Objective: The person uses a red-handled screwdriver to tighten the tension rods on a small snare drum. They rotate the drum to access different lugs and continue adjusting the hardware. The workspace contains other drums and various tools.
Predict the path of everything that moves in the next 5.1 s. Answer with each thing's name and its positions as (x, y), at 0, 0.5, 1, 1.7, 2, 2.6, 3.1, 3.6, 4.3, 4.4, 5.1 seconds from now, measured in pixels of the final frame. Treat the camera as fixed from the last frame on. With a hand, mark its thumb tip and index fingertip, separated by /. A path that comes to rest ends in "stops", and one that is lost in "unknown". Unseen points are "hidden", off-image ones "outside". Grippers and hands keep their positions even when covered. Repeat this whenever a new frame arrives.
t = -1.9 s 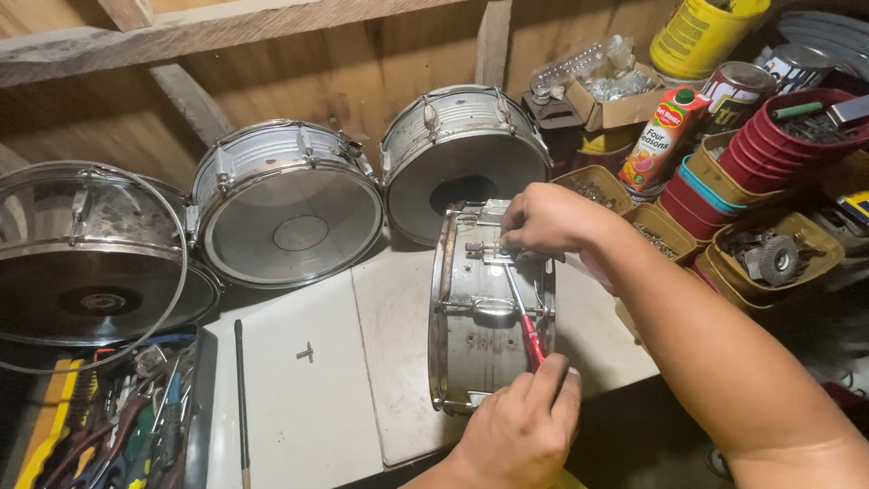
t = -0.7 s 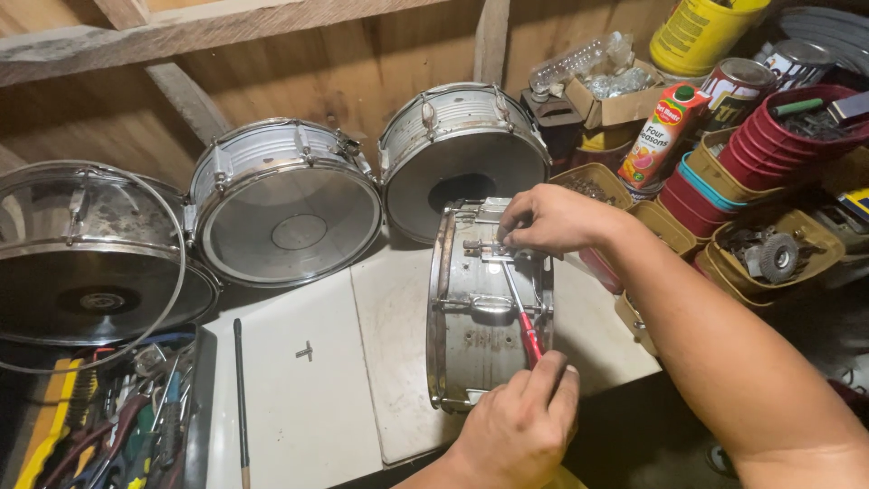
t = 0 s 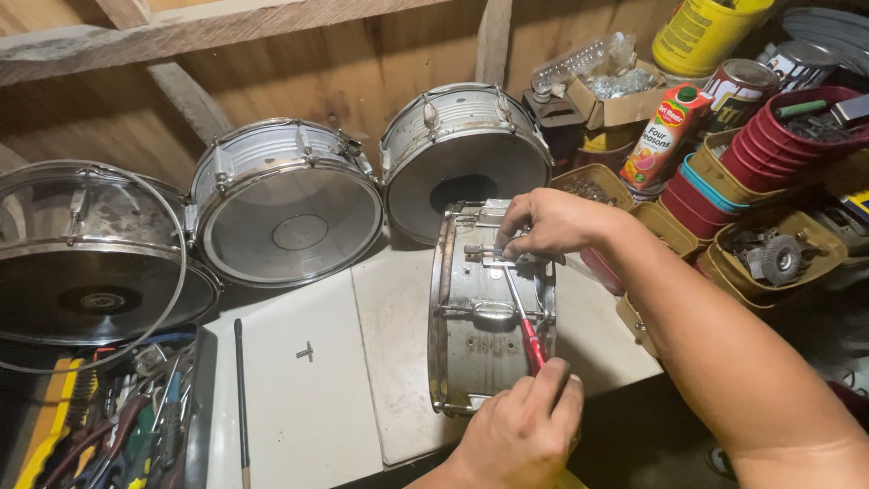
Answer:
red-handled screwdriver: (527, 326) (527, 323) (526, 325) (526, 329) (525, 329) (527, 330) (525, 332) (530, 352) (561, 343) stops
small worn silver snare drum: (493, 308) (493, 305) (493, 307) (492, 309) (491, 309) (493, 308) (493, 308) (493, 308) (508, 315) stops
left hand: (568, 397)/(571, 378) (567, 392)/(570, 378) (565, 392)/(573, 383) (567, 397)/(571, 387) (564, 396)/(570, 389) (602, 444)/(581, 389) (586, 441)/(571, 399) (486, 331)/(496, 305) (490, 276)/(484, 263) (490, 278)/(484, 270) (483, 277)/(470, 269)
right hand: (508, 256)/(501, 251) (510, 248)/(503, 245) (508, 253)/(502, 246) (515, 244)/(504, 246) (515, 250)/(505, 250) (582, 324)/(588, 319) (568, 390)/(530, 386) (542, 385)/(528, 395) (590, 390)/(569, 372) (599, 383)/(576, 371) (595, 379)/(575, 349)

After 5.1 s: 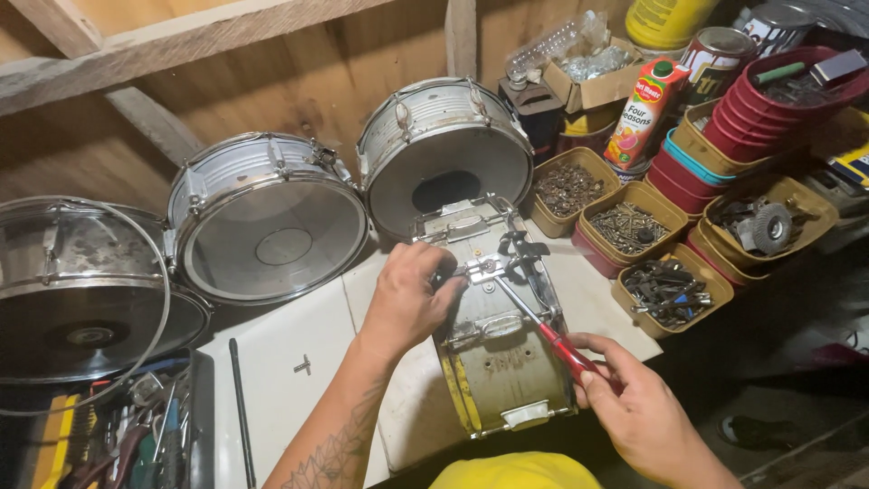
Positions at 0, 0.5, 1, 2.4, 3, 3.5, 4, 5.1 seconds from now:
left hand: (465, 281)/(451, 275) (460, 274)/(453, 274) (461, 275)/(451, 272) (463, 271)/(453, 273) (489, 269)/(481, 258) (481, 275)/(488, 260) (482, 269)/(483, 259) (462, 281)/(455, 271)

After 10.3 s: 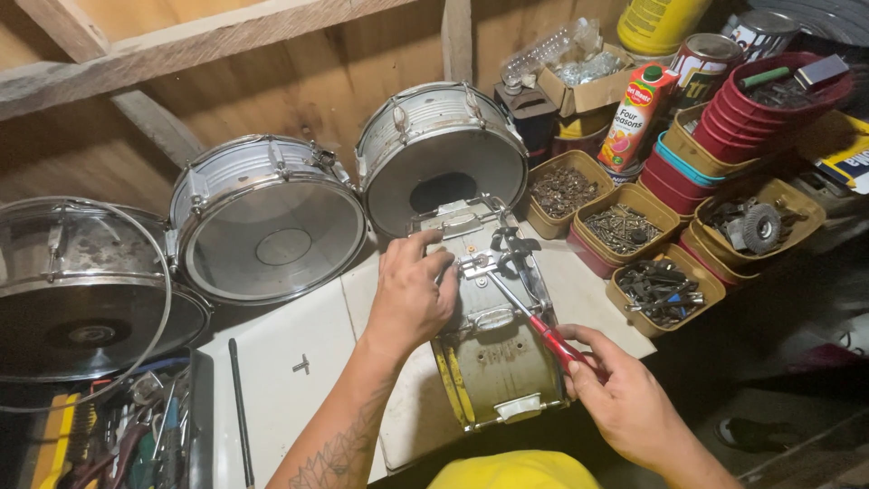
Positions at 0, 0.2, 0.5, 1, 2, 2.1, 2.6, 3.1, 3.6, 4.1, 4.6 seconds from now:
left hand: (456, 267)/(452, 262) (458, 273)/(447, 264) (457, 268)/(451, 267) (466, 268)/(459, 244) (473, 274)/(476, 252) (474, 271)/(475, 253) (479, 264)/(482, 256) (474, 273)/(475, 248) (477, 267)/(476, 253) stops

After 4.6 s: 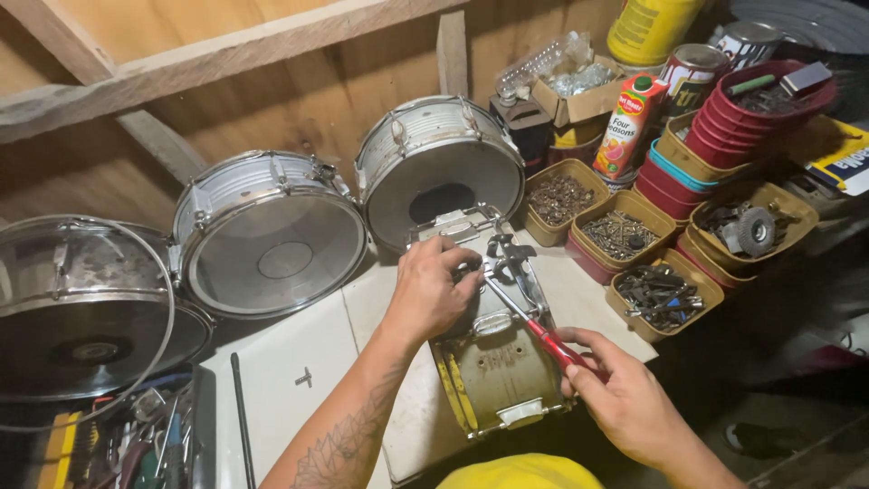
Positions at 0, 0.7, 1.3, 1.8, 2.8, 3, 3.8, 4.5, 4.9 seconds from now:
red-handled screwdriver: (539, 331) (534, 328) (558, 307) (547, 289) (536, 289) (539, 291) (560, 315) (550, 323) (541, 319)
right hand: (573, 369)/(554, 338) (556, 367)/(543, 325) (594, 348)/(572, 309) (610, 323)/(560, 297) (578, 332)/(561, 311) (582, 345)/(566, 319) (624, 363)/(576, 328) (597, 362)/(559, 326) (574, 369)/(548, 321)

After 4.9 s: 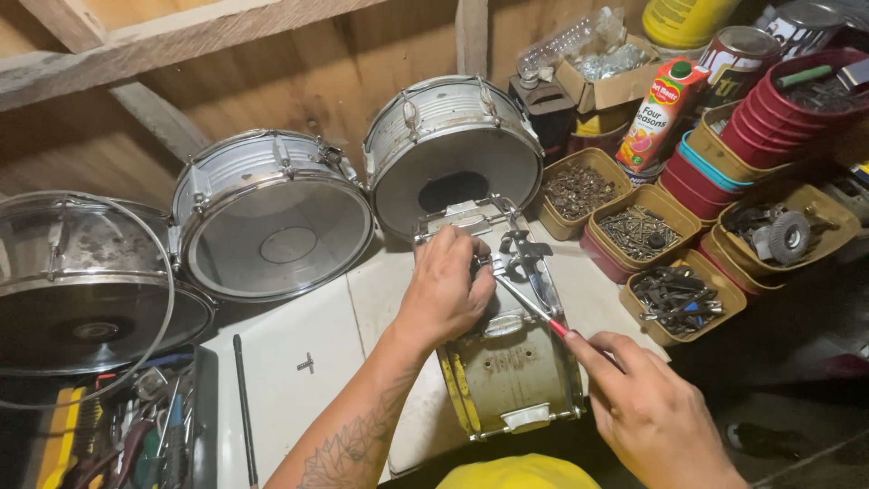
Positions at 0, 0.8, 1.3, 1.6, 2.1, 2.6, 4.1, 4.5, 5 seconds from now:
left hand: (488, 268)/(481, 258) (479, 259)/(480, 253) (459, 263)/(469, 248) (500, 273)/(487, 263) (502, 275)/(487, 265) (489, 277)/(486, 261) (549, 243)/(541, 224) (573, 241)/(580, 244) (553, 236)/(560, 240)
right hand: (591, 386)/(567, 333) (595, 384)/(573, 343) (597, 383)/(575, 349) (601, 385)/(576, 349) (595, 381)/(574, 347) (593, 379)/(572, 346) (594, 389)/(570, 349) (591, 392)/(576, 358) (595, 391)/(573, 351)

